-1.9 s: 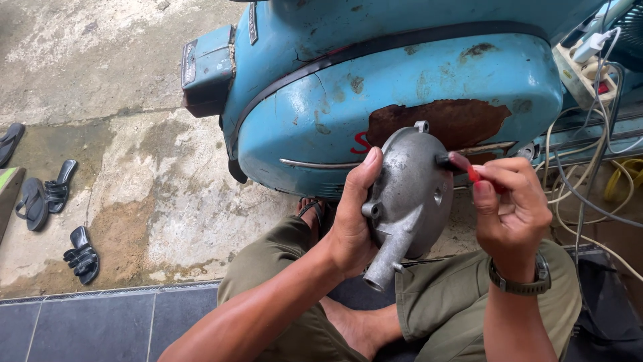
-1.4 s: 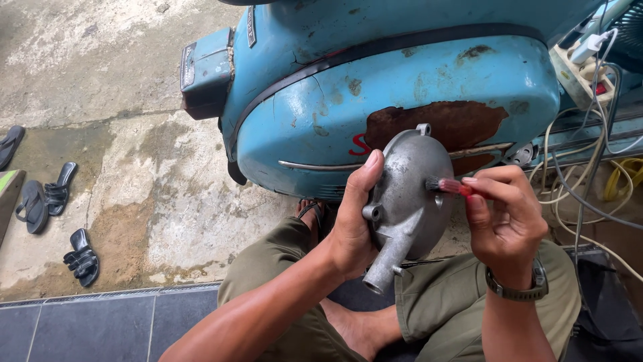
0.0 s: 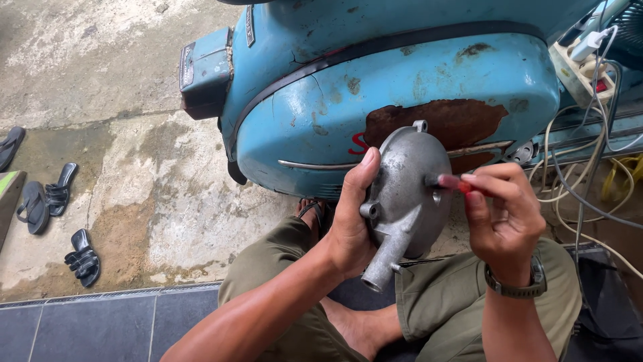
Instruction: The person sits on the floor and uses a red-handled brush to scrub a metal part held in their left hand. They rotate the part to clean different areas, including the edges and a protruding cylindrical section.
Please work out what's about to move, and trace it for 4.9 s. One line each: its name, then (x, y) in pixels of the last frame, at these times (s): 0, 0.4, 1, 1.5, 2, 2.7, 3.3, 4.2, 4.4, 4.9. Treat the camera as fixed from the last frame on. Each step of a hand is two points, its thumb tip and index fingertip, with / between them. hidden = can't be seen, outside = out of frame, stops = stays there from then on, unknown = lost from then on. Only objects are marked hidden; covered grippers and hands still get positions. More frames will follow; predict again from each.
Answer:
red-handled brush: (461, 185) (469, 172) (455, 195) (461, 184) (449, 212) (528, 232) (624, 274) (599, 287) (641, 306) outside
round grey metal cover with tube: (408, 199) (408, 199) (402, 195) (398, 194) (413, 200) (440, 227) (550, 270) outside outside outside
metal shaft with gear segment: hidden hidden hidden hidden hidden hidden (595, 286) (571, 281) (597, 302) (622, 337)
left hand: (371, 150)/(427, 179) (371, 150)/(435, 171) (362, 148)/(424, 169) (355, 149)/(409, 154) (377, 155)/(432, 179) (397, 180)/(450, 204) (461, 218)/(498, 233) (547, 290)/(538, 271) (542, 295)/(538, 276) (566, 317)/(548, 296)
right hand: (474, 189)/(469, 180) (481, 181)/(478, 171) (467, 196)/(463, 185) (471, 185)/(468, 175) (462, 208)/(455, 197) (544, 247)/(534, 231) (626, 291)/(625, 277) (585, 294)/(599, 292) (621, 307)/(626, 314) outside

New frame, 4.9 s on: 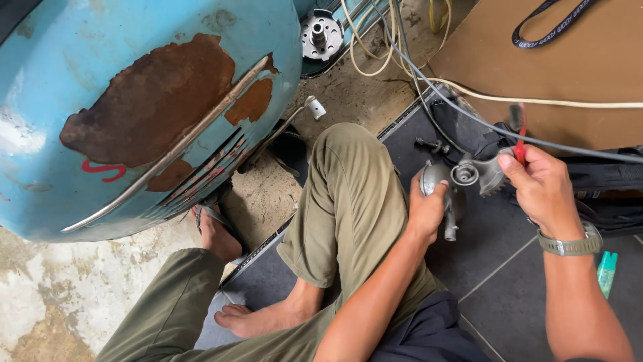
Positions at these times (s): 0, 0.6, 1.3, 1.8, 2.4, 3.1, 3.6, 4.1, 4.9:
red-handled brush: (520, 141) (496, 159) (495, 165) (485, 160) (341, 198) (312, 185) (254, 219) (238, 199) (211, 206)
round grey metal cover with tube: (439, 194) (427, 180) (427, 180) (354, 255) stops
metal shaft with gear segment: (482, 173) (462, 185) (465, 189) (454, 183) (314, 227) (237, 217) (215, 232) (198, 228) (192, 224)
left hand: (443, 180)/(428, 168) (425, 185)/(394, 176) (431, 192)/(389, 179) (414, 177)/(426, 168) (303, 197)/(322, 209) (193, 209)/(249, 192) (160, 232)/(203, 217) (141, 232)/(183, 212) (143, 232)/(176, 212)
right hand: (504, 156)/(507, 171) (481, 172)/(494, 187) (482, 180)/(495, 190) (471, 177)/(491, 184) (323, 210)/(356, 222) (320, 197)/(321, 179) (267, 223)/(260, 209) (252, 202)/(247, 190) (226, 203)/(216, 191)

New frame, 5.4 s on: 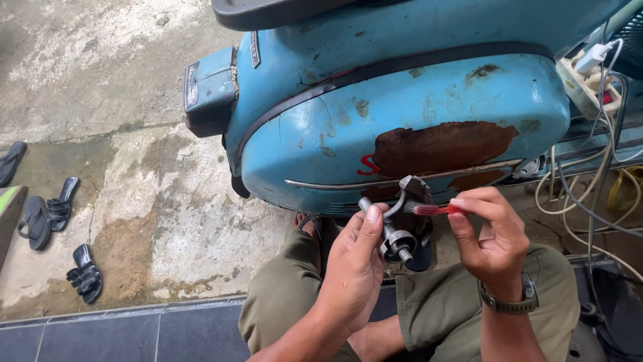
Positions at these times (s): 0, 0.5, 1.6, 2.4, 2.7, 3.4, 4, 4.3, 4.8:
red-handled brush: (446, 209) (423, 217) (454, 198) (462, 185) (450, 191) (431, 199) (448, 185) (447, 190) (439, 193)
metal shaft with gear segment: (398, 222) (383, 220) (390, 207) (397, 193) stops
left hand: (374, 213)/(392, 207) (348, 203)/(401, 202) (360, 188)/(399, 192) (375, 158)/(413, 211) (378, 162)/(415, 214) (393, 165)/(415, 202) (390, 166)/(415, 201) (392, 168)/(409, 194) (391, 169)/(400, 201)
right hand: (455, 212)/(458, 205) (434, 220)/(434, 209) (466, 202)/(467, 193) (473, 190)/(472, 183) (463, 195)/(460, 186) (455, 196)/(446, 191) (468, 187)/(459, 179) (463, 191)/(454, 182) (460, 192)/(451, 185)

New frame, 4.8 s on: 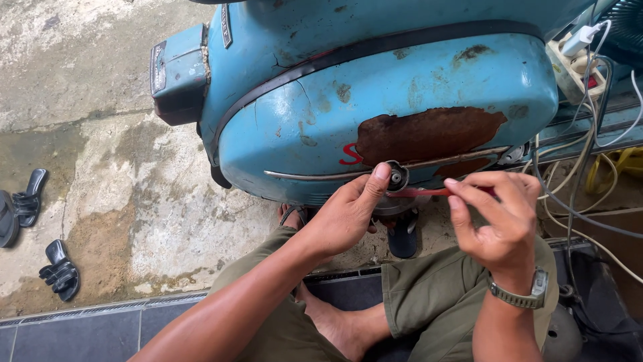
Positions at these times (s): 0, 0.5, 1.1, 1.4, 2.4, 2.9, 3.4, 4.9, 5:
red-handled brush: (434, 192) (428, 196) (428, 198) (432, 194) (450, 200) (399, 166) (409, 196) (414, 212) (423, 200)
metal shaft with gear segment: (394, 190) (396, 191) (396, 188) (397, 192) (370, 178) (337, 166) (366, 196) (382, 210) (381, 211)
left hand: (384, 166)/(392, 201) (385, 169)/(389, 202) (384, 163)/(413, 191) (388, 167)/(399, 203) (359, 180)/(356, 203) (350, 197)/(339, 160) (380, 248)/(371, 171) (395, 254)/(375, 188) (393, 255)/(375, 189)
right hand: (456, 192)/(447, 184) (447, 195)/(440, 188) (447, 198)/(441, 189) (452, 193)/(447, 185) (462, 201)/(453, 189) (410, 170)/(401, 159) (419, 192)/(409, 180) (432, 199)/(405, 188) (434, 189)/(413, 180)

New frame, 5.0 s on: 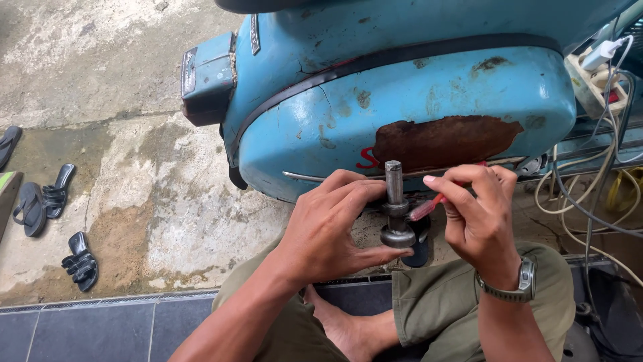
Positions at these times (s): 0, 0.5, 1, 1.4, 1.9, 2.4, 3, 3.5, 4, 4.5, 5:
red-handled brush: (438, 200) (428, 216) (435, 207) (433, 215) (442, 204) (442, 203) (440, 211) (440, 216) (448, 205) (443, 217) (445, 209)
metal shaft with gear segment: (397, 207) (400, 209) (403, 203) (407, 202) (408, 201) (406, 199) (407, 203) stops
left hand: (408, 251)/(392, 186) (412, 257)/(391, 190) (412, 246)/(395, 179) (421, 245)/(400, 178) (423, 246)/(400, 178) (421, 247)/(396, 176) (421, 251)/(397, 181) stops
right hand: (449, 190)/(428, 180) (442, 203)/(416, 192) (459, 198)/(426, 182) (448, 209)/(427, 198) (456, 196)/(437, 185) (453, 196)/(436, 184) (453, 202)/(437, 190) (454, 211)/(433, 198) (457, 198)/(443, 188) (459, 208)/(439, 198) (456, 202)/(442, 191)

